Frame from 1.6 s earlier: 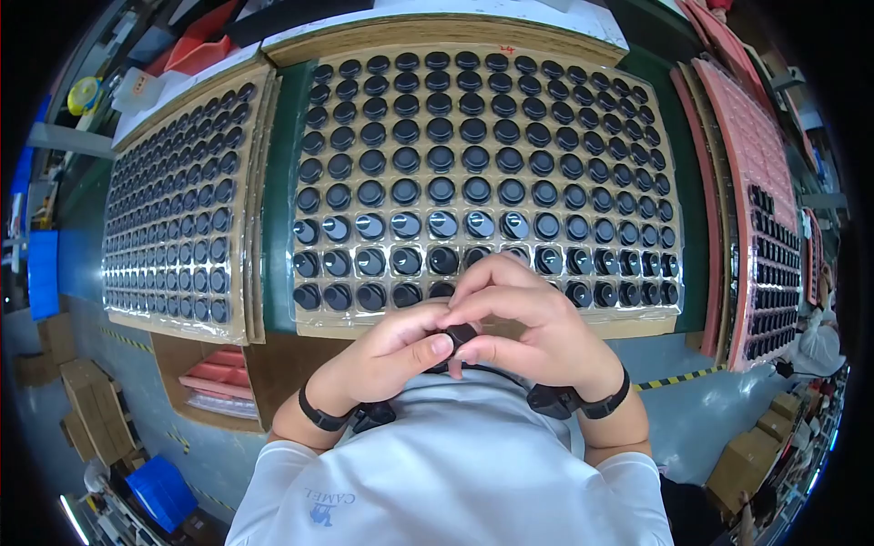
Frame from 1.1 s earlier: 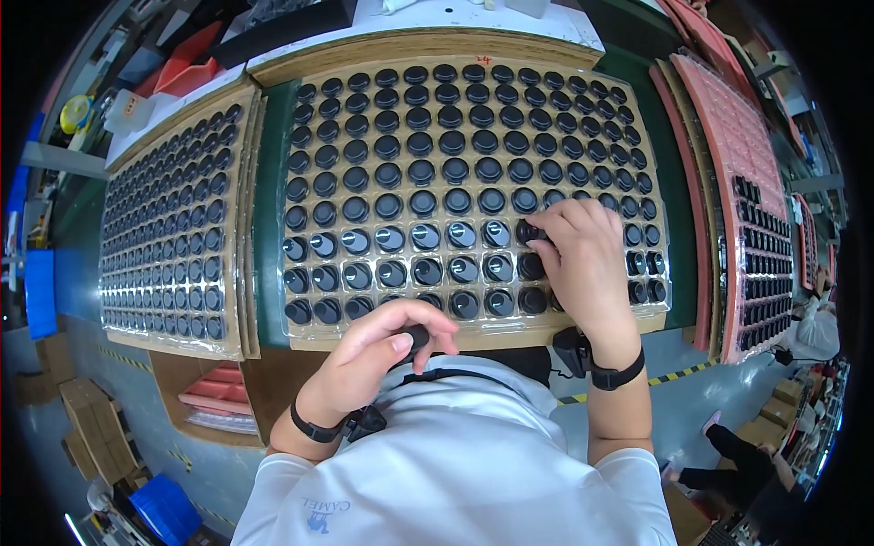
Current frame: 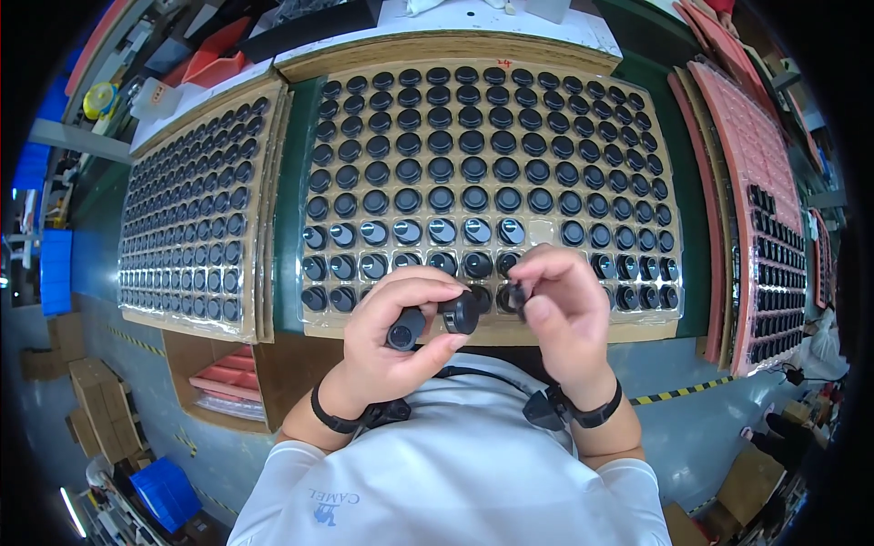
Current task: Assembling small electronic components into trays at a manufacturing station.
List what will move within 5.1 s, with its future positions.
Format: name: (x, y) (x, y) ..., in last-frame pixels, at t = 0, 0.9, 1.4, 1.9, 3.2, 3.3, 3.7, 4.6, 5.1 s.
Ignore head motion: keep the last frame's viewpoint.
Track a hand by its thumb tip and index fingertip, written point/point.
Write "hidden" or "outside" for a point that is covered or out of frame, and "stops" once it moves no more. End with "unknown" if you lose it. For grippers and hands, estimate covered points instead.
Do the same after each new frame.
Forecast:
small black cylindrical piece: (406, 329) (411, 345) (404, 343) (412, 314) (445, 326) (435, 322) (431, 318) (419, 314) (422, 322)
round black cap: (462, 313) (466, 327) (463, 324) (473, 298) (545, 235) stops
round black cap: (572, 233) (572, 233) (572, 233) (572, 233) (574, 234) (574, 234) (521, 278) (468, 303) (470, 313)
black oval piece with logo: (516, 298) (484, 325) (478, 316) hidden hidden hidden hidden hidden hidden
black oval piece with logo: hidden hidden hidden hidden hidden hidden hidden (486, 298) (503, 306)
left hand: (460, 335)/(451, 289) (466, 350)/(463, 302) (463, 350)/(453, 300) (451, 332)/(450, 275) (442, 331)/(474, 285) (440, 332)/(474, 299) (465, 324)/(480, 285) (464, 326)/(461, 275) (462, 338)/(464, 285)
right hand: (544, 289)/(520, 258) (486, 331)/(482, 291) (475, 355)/(485, 288) (493, 310)/(496, 274) (544, 270)/(544, 240) (577, 245)/(578, 222) (534, 285)/(538, 265) (504, 300)/(499, 260) (493, 298)/(492, 262)

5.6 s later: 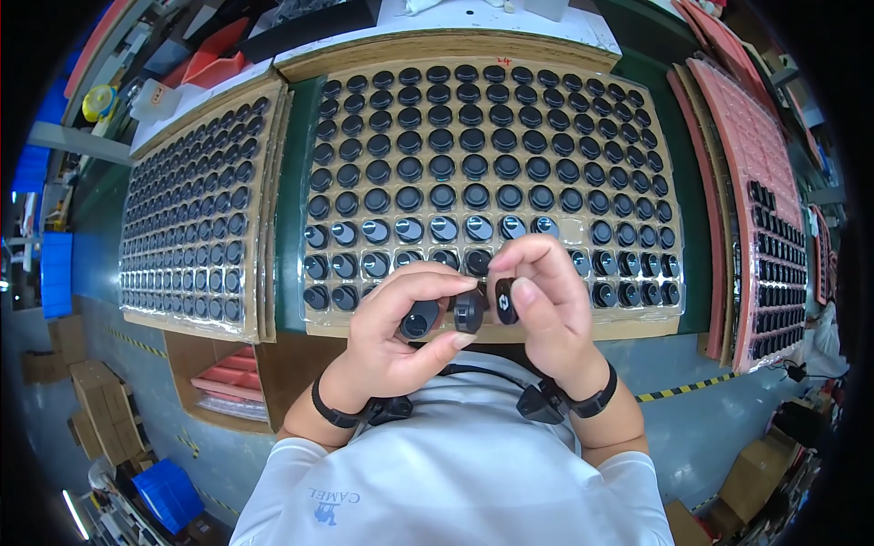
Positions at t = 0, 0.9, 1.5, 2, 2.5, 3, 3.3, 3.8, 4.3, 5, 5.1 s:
small black cylindrical piece: (418, 319) (428, 294) (447, 305) (452, 322) (422, 310) (421, 306) (421, 304) (420, 299) (429, 323) (433, 333) (430, 331)
round black cap: (468, 311) (553, 228) hidden hidden hidden hidden hidden (577, 232) stops
round black cap: (601, 232) hidden hidden (538, 265) (602, 239) (470, 321) (452, 319) (471, 295) (482, 308) (486, 320) (483, 319)
black oval piece with logo: hidden hidden hidden hidden hidden hidden hidden (550, 284) (527, 296) (516, 310) (532, 304)
left hand: (463, 336)/(461, 282) (425, 311)/(438, 257) (441, 302)/(452, 250) (450, 322)/(472, 267) (435, 320)/(459, 295) (420, 322)/(433, 285) (444, 318)/(433, 267) (469, 312)/(463, 263) (477, 317)/(476, 276) (477, 322)/(481, 286) (475, 323)/(480, 287)
right hand: (504, 305)/(497, 261) (565, 247)/(571, 222) (558, 258)/(562, 232) (534, 289)/(534, 262) (584, 259)/(597, 236) (467, 343)/(468, 312) (472, 331)/(478, 295) (572, 277)/(538, 249) (521, 292)/(515, 261) (510, 306)/(502, 268) (530, 307)/(518, 262)

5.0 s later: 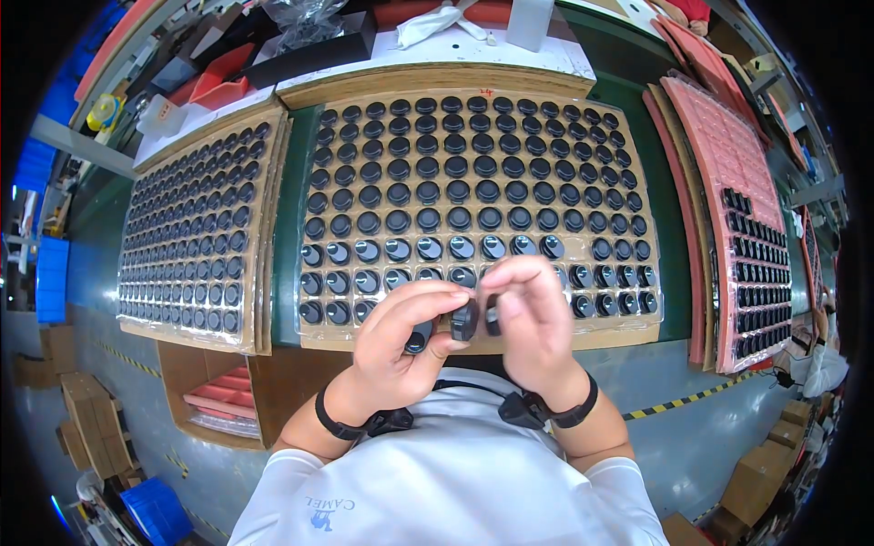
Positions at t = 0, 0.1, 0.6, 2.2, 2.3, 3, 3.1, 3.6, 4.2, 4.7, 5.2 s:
small black cylindrical piece: (418, 337) (416, 336) (420, 323) (458, 333) (458, 338) (450, 320) (452, 314) (456, 315) (428, 300) (434, 324) (430, 331)
round black cap: (463, 319) (461, 318) (464, 317) (581, 248) stops
round black cap: (601, 248) (601, 248) (601, 248) (601, 248) (601, 248) (618, 251) (611, 249) (500, 315) (471, 296) (485, 303) (483, 316)
black oval piece with logo: hidden hidden hidden hidden hidden hidden hidden hidden (522, 289) (497, 297) (527, 306)
left hand: (459, 328)/(460, 294) (456, 330)/(459, 295) (461, 336)/(457, 289) (438, 345)/(461, 252) (441, 346)/(464, 253) (473, 323)/(492, 283) (474, 318)/(494, 284) (489, 323)/(504, 296) (470, 322)/(473, 280) (485, 329)/(476, 285) (485, 342)/(477, 299)
right hand: (487, 311)/(480, 279) (504, 310)/(493, 273) (476, 333)/(481, 296) (502, 338)/(498, 310) (489, 348)/(483, 321) (611, 259)/(614, 241) (615, 254)/(617, 238) (522, 332)/(516, 310) (535, 300)/(514, 270) (505, 308)/(505, 272) (520, 310)/(510, 283)

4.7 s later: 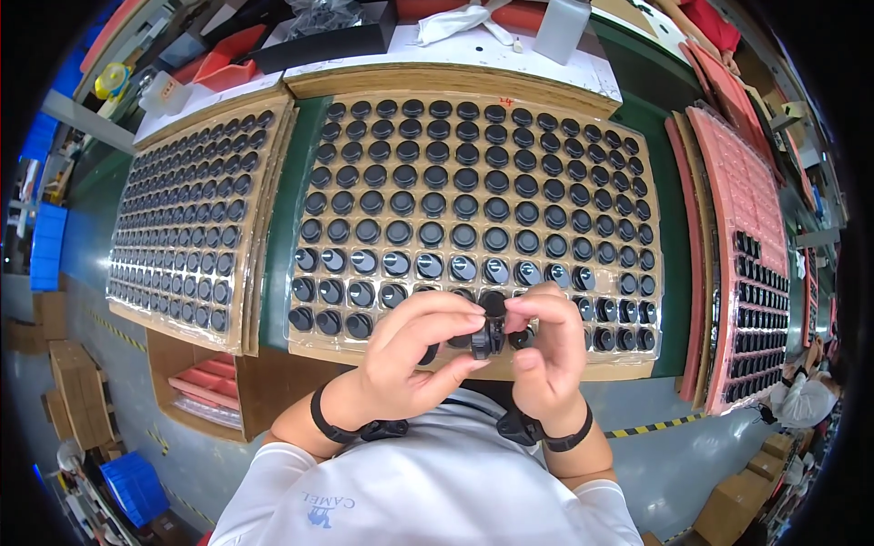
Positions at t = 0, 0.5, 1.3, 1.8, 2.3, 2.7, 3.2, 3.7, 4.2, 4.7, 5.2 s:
small black cylindrical piece: (427, 354) (424, 362) (421, 369) (429, 355) (426, 336) (418, 343) (427, 348) (453, 325) (421, 310) (405, 301) (427, 330)
round black cap: (483, 337) (480, 352) (479, 358) (480, 350) (611, 275) stops
round black cap: (627, 284) (627, 284) (627, 284) (627, 284) (627, 284) (627, 284) (627, 284) (627, 284) (627, 284) (637, 292) (648, 299)
black oval piece with logo: (497, 333) (527, 346) (520, 355) (493, 351) hidden hidden hidden hidden hidden hidden hidden
left hand: (480, 362)/(476, 319) (479, 377)/(476, 333) (471, 382)/(472, 338) (476, 377)/(475, 323) (435, 346)/(455, 300) (403, 323)/(427, 292) (414, 301)/(442, 253) (432, 328)/(439, 277) (419, 305)/(421, 282) (401, 294)/(413, 271) (420, 334)/(438, 301)
right hand: (504, 346)/(508, 307) (519, 350)/(512, 321) (510, 373)/(509, 316) (485, 368)/(496, 335) (614, 288)/(622, 271) (604, 286)/(611, 281) (446, 386)/(463, 365) (455, 354)/(476, 335) (487, 341)/(498, 314) (595, 296)/(606, 275) (665, 313)/(677, 297)

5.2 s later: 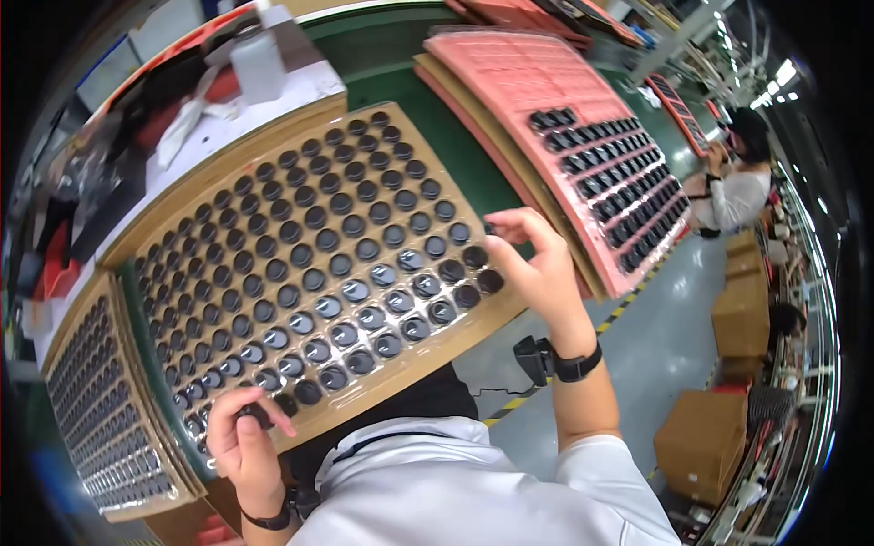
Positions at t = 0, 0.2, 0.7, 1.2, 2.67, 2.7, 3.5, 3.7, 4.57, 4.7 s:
small black cylindrical piece: (253, 416) (256, 419) hidden hidden (272, 402) (273, 404) (289, 429) (289, 430) (284, 429) (285, 423)
round black cap: (462, 246) (468, 246) (443, 245) hidden (307, 384) (309, 385) (321, 404) stops
black oval piece with logo: hidden hidden hidden hidden (348, 356) (348, 355) (342, 383) (328, 398) stops
left hand: (245, 423)/(251, 388) (247, 421)/(258, 397) (261, 407)/(271, 392) (258, 413)/(261, 378) (317, 404)/(294, 366) (319, 403)/(294, 365) (338, 419)/(303, 386) (340, 421)/(305, 388) (341, 432)/(298, 386) (340, 431)/(299, 381)
right hand: (484, 247)/(487, 224) (473, 250)/(472, 231) (447, 256)/(446, 236) (319, 420)/(320, 409) (361, 332)/(331, 341) (361, 331)/(332, 340) (336, 382)/(320, 355) (332, 397)/(318, 371) (333, 419)/(320, 373) (333, 417)/(322, 378)

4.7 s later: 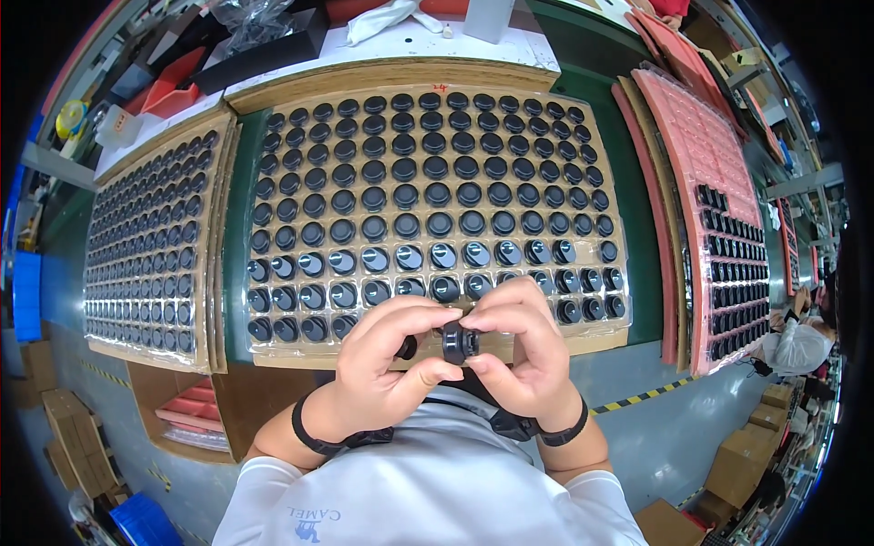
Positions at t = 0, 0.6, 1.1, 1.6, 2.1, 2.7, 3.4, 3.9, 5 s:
small black cylindrical piece: (406, 347) (418, 320) (430, 325) (427, 335) hidden hidden (399, 326) hidden hidden
round black cap: (457, 343) (592, 248) stops
round black cap: (608, 251) (608, 251) (608, 251) (608, 251) (609, 251) (494, 323) (437, 337) (455, 347) (450, 352)
black oval piece with logo: hidden hidden hidden hidden hidden hidden (483, 330) (468, 342) (475, 344)
left hand: (464, 379)/(446, 312) (435, 336)/(446, 299) (446, 338)/(457, 283) (448, 344)/(463, 296) (420, 347)/(457, 350) (443, 353)/(460, 328) (440, 356)/(444, 308) (459, 377)/(444, 324) (459, 374)/(444, 326)
right hand: (464, 363)/(474, 320) (601, 256)/(607, 242) (538, 291)/(541, 270) (494, 322)/(492, 302) (620, 253)/(618, 238) (518, 336)/(520, 309) (504, 333)/(478, 302) (460, 360)/(465, 314) (486, 339)/(478, 304)

